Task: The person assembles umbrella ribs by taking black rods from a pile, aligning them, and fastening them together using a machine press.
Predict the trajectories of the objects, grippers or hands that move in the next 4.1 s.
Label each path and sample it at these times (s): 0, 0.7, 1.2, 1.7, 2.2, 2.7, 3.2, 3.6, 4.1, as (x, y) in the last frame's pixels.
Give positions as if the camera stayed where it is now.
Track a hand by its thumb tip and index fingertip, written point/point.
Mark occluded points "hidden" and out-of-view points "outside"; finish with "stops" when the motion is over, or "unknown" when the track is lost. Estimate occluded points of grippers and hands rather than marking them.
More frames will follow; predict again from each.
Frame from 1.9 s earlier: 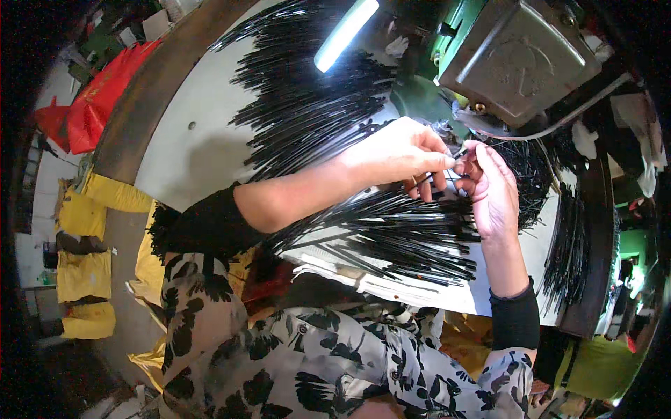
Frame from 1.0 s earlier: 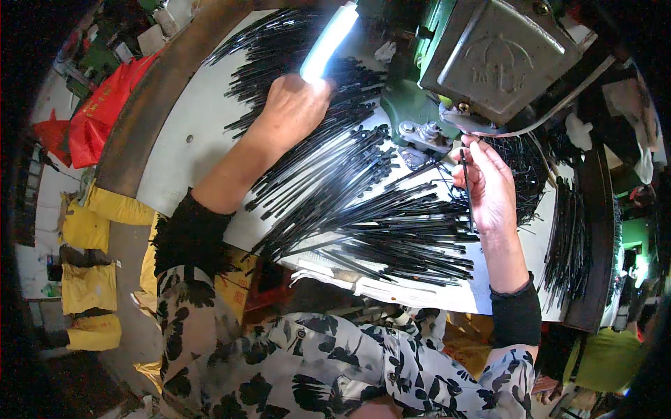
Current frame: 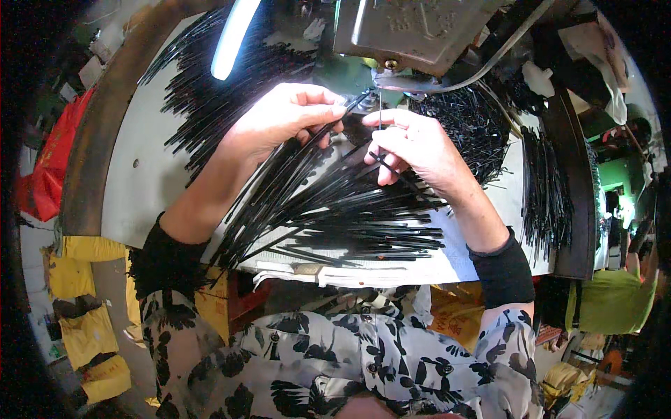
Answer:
short black strut with wire: (392, 171) (390, 170) (394, 170) (403, 182) hidden hidden hidden (406, 144) (401, 138)
black folding umbrella rib: (315, 140) (312, 141) (306, 131) (307, 130) (328, 158) (344, 139) (361, 133) (370, 131) (373, 116)
left hand: (341, 111)/(343, 117) (341, 113)/(341, 119) (338, 108)/(338, 119) (341, 105)/(336, 119) (347, 125)/(341, 137) (341, 140)/(338, 142) (359, 145)/(343, 151) (370, 143)/(354, 143) (363, 125)/(355, 129)
right hand: (378, 135)/(367, 127) (377, 137)/(364, 128) (379, 136)/(363, 130) (369, 150)/(353, 146) (352, 165)/(350, 174) (364, 147)/(359, 147) (393, 123)/(376, 122) (403, 117)/(386, 118) (416, 102)/(400, 106)

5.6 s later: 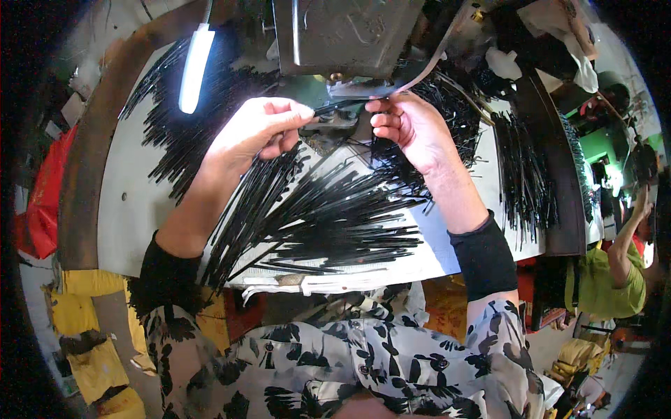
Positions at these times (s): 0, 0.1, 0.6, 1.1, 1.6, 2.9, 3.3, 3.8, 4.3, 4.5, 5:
black folding umbrella rib: (333, 107) (331, 107) (327, 103) (331, 106) (333, 116) (369, 174) (358, 186) (356, 180) (362, 172) (360, 173) (356, 179)
thin black wire rod: hidden hidden hidden hidden hidden hidden (273, 196) (275, 214) (294, 182) (293, 185) (276, 179)
left hand: (310, 113)/(308, 123) (309, 113)/(307, 123) (305, 107)/(307, 117) (305, 109)/(311, 123) (303, 106)/(303, 116) (273, 135)/(264, 126) (300, 124)/(301, 121) (316, 121)/(320, 113) (330, 111)/(329, 102) (328, 109)/(326, 103) (325, 106)/(317, 119)
right hand: (397, 94)/(382, 95) (395, 95)/(380, 96) (399, 94)/(379, 96) (400, 93)/(386, 97) (393, 102)/(388, 105) (356, 168)/(353, 159) (348, 179)/(339, 169) (346, 171)/(338, 162) (353, 147)/(346, 148) stops

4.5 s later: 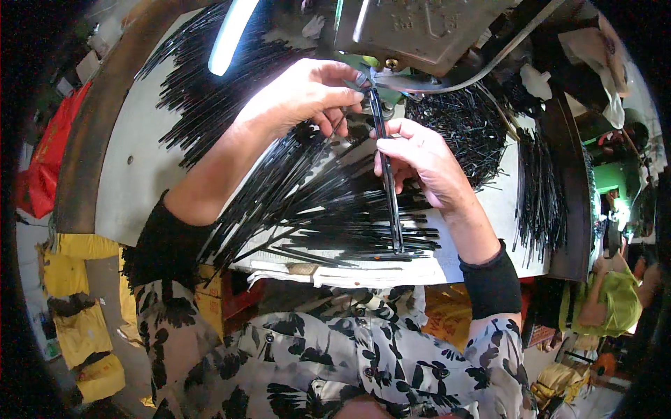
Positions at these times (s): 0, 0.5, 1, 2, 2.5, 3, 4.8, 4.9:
black folding umbrella rib: (387, 168) (383, 173) (369, 171) (383, 179) (378, 176) (377, 175) hidden hidden
thin black wire rod: (315, 170) (298, 162) (281, 153) (335, 185) (323, 180) (325, 179) hidden hidden
left hand: (365, 97)/(360, 91) (361, 93)/(349, 105) (340, 87)/(335, 97) (368, 93)/(361, 102) (364, 92)/(354, 106) (366, 91)/(353, 106) (364, 129)/(351, 141) (367, 127)/(351, 138)
right hand: (383, 141)/(374, 142) (381, 140)/(375, 144) (365, 140)/(355, 141) (380, 123)/(371, 126) (376, 118)/(368, 127) (375, 117)/(367, 124) (463, 96)/(464, 90) (458, 88)/(459, 83)

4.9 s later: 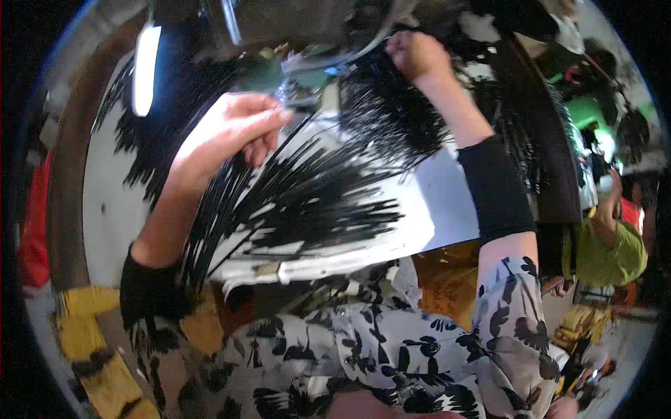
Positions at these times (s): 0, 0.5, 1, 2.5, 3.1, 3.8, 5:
short black strut with wire: hidden hidden (402, 65) (354, 126) (367, 127) (336, 153) (338, 145)
left hand: (287, 118)/(279, 132) (292, 132)/(287, 123) (292, 132)/(285, 124) (217, 112)/(206, 107) (225, 104)/(218, 98) (280, 92)/(281, 87) (283, 83)/(286, 76)
right hand: (389, 51)/(389, 46) (396, 36)/(399, 29) (405, 56)/(398, 56) (381, 73)/(365, 75) (376, 75)/(361, 77) (310, 116)/(301, 119) (308, 104)/(301, 108)

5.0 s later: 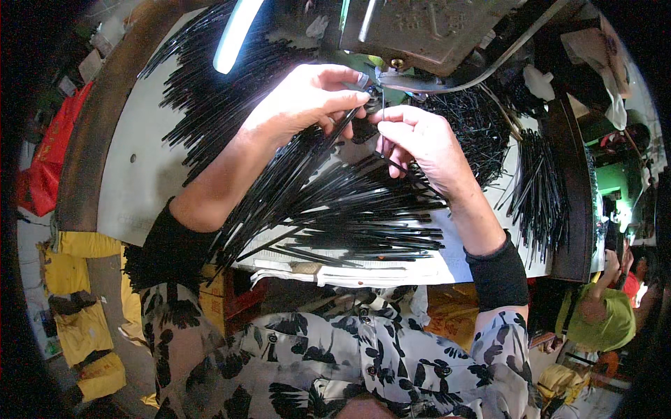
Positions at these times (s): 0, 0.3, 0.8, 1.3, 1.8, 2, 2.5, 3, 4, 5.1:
short black strut with wire: (401, 170) (401, 170) (402, 170) (401, 194) (391, 138) (399, 150) hidden hidden hidden hidden
black folding umbrella rib: (327, 141) (327, 143) (322, 137) (322, 134) (346, 132) (367, 125) (371, 89) (370, 88) (373, 91) (395, 143)
left hand: (367, 98)/(366, 89) (368, 102)/(365, 92) (366, 96)/(362, 94) (369, 98)/(358, 106) (366, 133)/(362, 126) (363, 131)/(358, 132) (351, 87)/(346, 92) (353, 85)/(349, 90) (354, 87)/(349, 93) (319, 125)/(312, 118)
right hand: (385, 125)/(373, 124) (385, 127)/(373, 125) (384, 128)/(372, 128) (363, 162)/(354, 166) (394, 130)/(385, 123) (411, 116)/(393, 110) (431, 97)/(420, 97) (431, 96)/(419, 94) (433, 97)/(420, 93) (396, 149)/(389, 132)

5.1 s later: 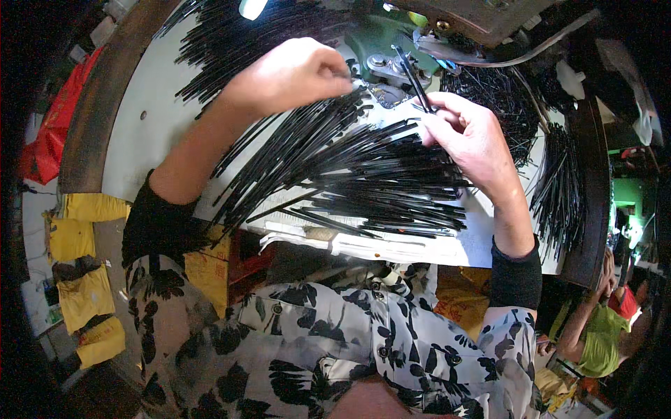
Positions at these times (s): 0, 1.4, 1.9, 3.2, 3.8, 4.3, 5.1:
black folding umbrella rib: (430, 113) (441, 149) (452, 149) (422, 149) (422, 135) (429, 151) (406, 126)
thin black wire rod: hidden hidden hidden (320, 134) (346, 124) hidden hidden
left hand: (351, 84)/(342, 77) (407, 75)/(399, 80) (363, 95)/(354, 82) (392, 62)/(397, 62) (408, 54)/(405, 49) (404, 60)/(394, 65) (365, 65)/(379, 50)
right hand: (430, 119)/(424, 101) (436, 123)/(420, 109) (450, 119)/(434, 107) (412, 125)/(398, 111) (419, 106)/(406, 95) (427, 109)/(413, 108) (410, 105)/(402, 110)

